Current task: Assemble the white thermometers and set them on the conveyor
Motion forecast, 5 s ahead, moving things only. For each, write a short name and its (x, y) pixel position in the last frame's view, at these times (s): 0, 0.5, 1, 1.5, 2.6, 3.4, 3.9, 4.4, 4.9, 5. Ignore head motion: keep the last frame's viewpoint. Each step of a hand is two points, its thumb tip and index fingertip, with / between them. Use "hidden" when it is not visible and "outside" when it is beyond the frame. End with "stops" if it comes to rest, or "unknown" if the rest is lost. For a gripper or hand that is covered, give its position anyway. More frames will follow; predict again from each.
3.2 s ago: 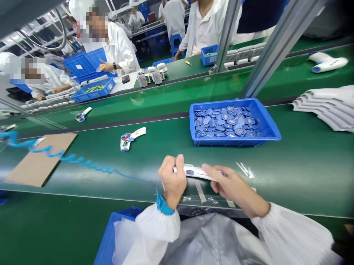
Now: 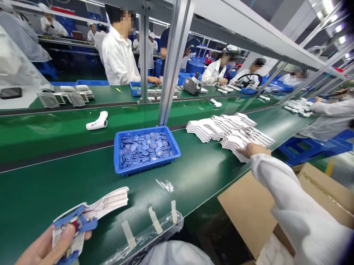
white thermometer body: hidden (114, 216) (111, 219) (108, 220) (62, 219) (73, 238) (86, 213) (97, 231) (94, 233) (91, 233)
stack of white shell halves: (235, 145) (194, 154) (187, 162) stops
white shell half: hidden hidden (157, 194) (109, 227) (67, 219) (80, 236) (92, 215) (100, 231) (95, 235) (92, 234)
small blue cap: hidden hidden hidden hidden (127, 145) (124, 157) (116, 191) (126, 206) (135, 221) (134, 220)
right hand: (235, 139)/(238, 136) (199, 162)/(204, 160) (164, 204)/(163, 190) (125, 213)/(124, 202) (126, 149)/(126, 148) (123, 157)/(122, 160) (114, 196)/(110, 189) (127, 219)/(124, 213) (125, 207)/(128, 228) (117, 219)/(119, 228)

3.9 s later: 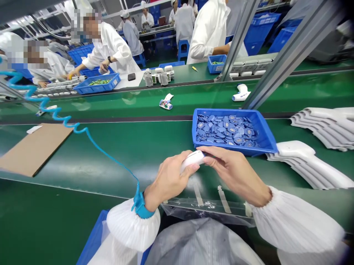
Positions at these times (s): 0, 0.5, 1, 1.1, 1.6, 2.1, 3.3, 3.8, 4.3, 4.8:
white thermometer body: (192, 158) (197, 175) (190, 175) (187, 174) (182, 170) (189, 122) (165, 145) (159, 102) (165, 90) (165, 90)
white thermometer body: (166, 102) (166, 102) (166, 102) (166, 102) (166, 102) (166, 102) (166, 102) (225, 84) (210, 88) (193, 169)
white shell half: (192, 162) (197, 176) (190, 177) (187, 175) (182, 170) (189, 124) (165, 146) (159, 102) (165, 90) (165, 90)
small blue cap: (204, 155) (208, 171) (212, 186) (210, 185) (203, 177) hidden hidden (178, 102) hidden hidden
left hand: (198, 165)/(198, 160) (187, 159)/(185, 171) (174, 157)/(177, 170) (174, 150)/(176, 167) (173, 145)/(166, 154) (176, 100)/(168, 118) (147, 134)/(165, 140) (156, 94)/(149, 98) (172, 112)/(167, 113) (204, 179)/(201, 173)
right hand: (203, 158)/(197, 151) (208, 181)/(204, 175) (200, 171)/(201, 188) (195, 176)/(193, 184) (208, 175)/(203, 176) (199, 137)/(199, 124) (179, 163)/(178, 161) (210, 97)/(213, 95) (202, 94)/(206, 94) (212, 174)/(206, 170)

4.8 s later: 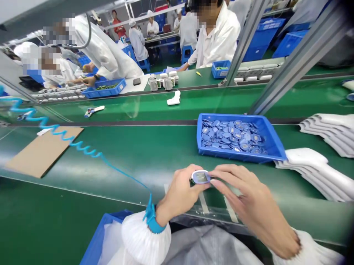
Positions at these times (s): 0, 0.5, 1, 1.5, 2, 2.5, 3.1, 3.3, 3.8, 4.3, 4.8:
white thermometer body: (201, 177) (216, 170) (228, 175) (222, 172) (226, 182) (217, 182) (211, 185) (206, 196) (198, 192) (200, 196) (194, 178)
white shell half: hidden hidden hidden hidden (319, 165) (238, 185) (203, 183) (203, 190) (202, 179) (207, 182) (193, 174)
left hand: (210, 186)/(207, 180) (205, 175)/(199, 170) (208, 179)/(208, 176) (205, 177)/(204, 174) (215, 182)/(208, 176) (208, 168)/(213, 175) (216, 187)/(209, 180) (211, 192)/(209, 189) (209, 180)/(206, 172) (217, 187)/(210, 177) (195, 181)/(188, 175)
right hand: (219, 182)/(212, 178) (236, 174)/(230, 174) (224, 178)/(221, 183) (243, 181)/(243, 190) unknown

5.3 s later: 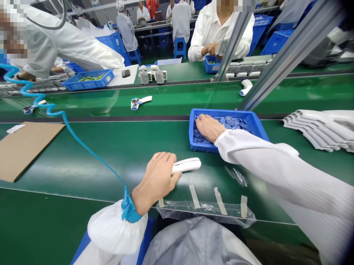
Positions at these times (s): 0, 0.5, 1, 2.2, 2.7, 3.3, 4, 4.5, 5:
white thermometer body: (184, 165) (191, 161) (196, 167) (205, 171) (205, 172) (197, 178) (180, 170) (152, 100) (201, 100)
white thermometer body: (141, 102) (141, 102) (141, 102) (141, 102) (141, 102) (141, 102) (141, 102) (206, 92) (186, 94)
white shell half: (184, 167) (191, 163) (194, 166) (204, 171) (202, 172) (196, 179) (180, 171) (152, 100) (201, 100)
small blue cap: (197, 119) (202, 155) (203, 160) (210, 165) (206, 164) hidden hidden hidden hidden
left hand: (178, 170)/(176, 165) (193, 165)/(189, 161) (194, 166)/(192, 162) (202, 171)/(194, 168) (199, 169)/(194, 164) (181, 150)/(176, 168) (169, 138)/(173, 154) (141, 100)/(140, 113) (179, 111)/(175, 116)
right hand: (201, 123)/(197, 124) (200, 155)/(195, 152) (206, 158)/(196, 147) (206, 168)/(199, 162) (204, 166)/(197, 160) (198, 175)/(193, 170) (180, 174)/(181, 172) (206, 95)/(209, 105) (185, 112)/(195, 117)

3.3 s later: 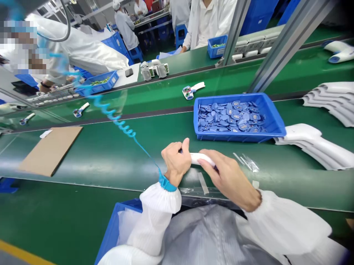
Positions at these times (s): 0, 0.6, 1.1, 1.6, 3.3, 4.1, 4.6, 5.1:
white thermometer body: (198, 158) (184, 155) (152, 92) (197, 83) stops
white thermometer body: (192, 91) (192, 91) (205, 75) (181, 76) (219, 160) (178, 164) (181, 167) (195, 163)
white shell half: (198, 160) (184, 156) (152, 92) (197, 83) stops
white shell half: hidden hidden hidden hidden (248, 148) (221, 152) (201, 171) (200, 169)
left hand: (186, 138)/(183, 156) (174, 129)/(179, 143) (144, 95)/(145, 108) (181, 101)/(178, 106) (201, 147)/(211, 154) (171, 149)/(182, 155) (183, 148)/(195, 156) (205, 179)/(197, 155)
right hand: (203, 160)/(199, 157) (187, 162)/(189, 161) (209, 81)/(213, 91) (187, 101)/(198, 105) unknown

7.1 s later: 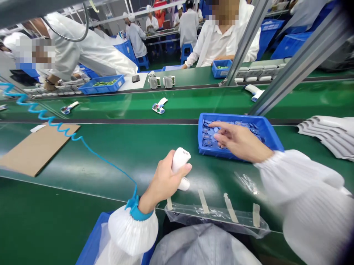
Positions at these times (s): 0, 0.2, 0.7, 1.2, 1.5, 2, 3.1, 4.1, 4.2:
white thermometer body: (181, 166) (195, 159) (201, 164) (205, 176) (206, 185) (194, 184) (189, 174) (151, 99) (154, 98)
white shell half: (181, 166) (195, 162) (201, 167) (206, 178) (207, 187) (194, 186) (189, 175) (151, 99) (154, 98)
small blue cap: (215, 130) (208, 155) (210, 161) hidden hidden hidden hidden (165, 87) (160, 85)
left hand: (189, 164)/(181, 166) (199, 167)/(194, 164) (206, 172)/(202, 169) (201, 167)/(198, 173) (196, 163)/(191, 180) (179, 151)/(182, 167) (176, 151)/(181, 164) (139, 96)/(136, 99) (143, 102)/(137, 101)
right hand: (212, 137)/(208, 132) (211, 153)/(204, 151) (210, 168)/(206, 160) (220, 178)/(214, 173) (210, 186)/(207, 187) (196, 188)/(196, 191) (196, 190)/(195, 183) unknown

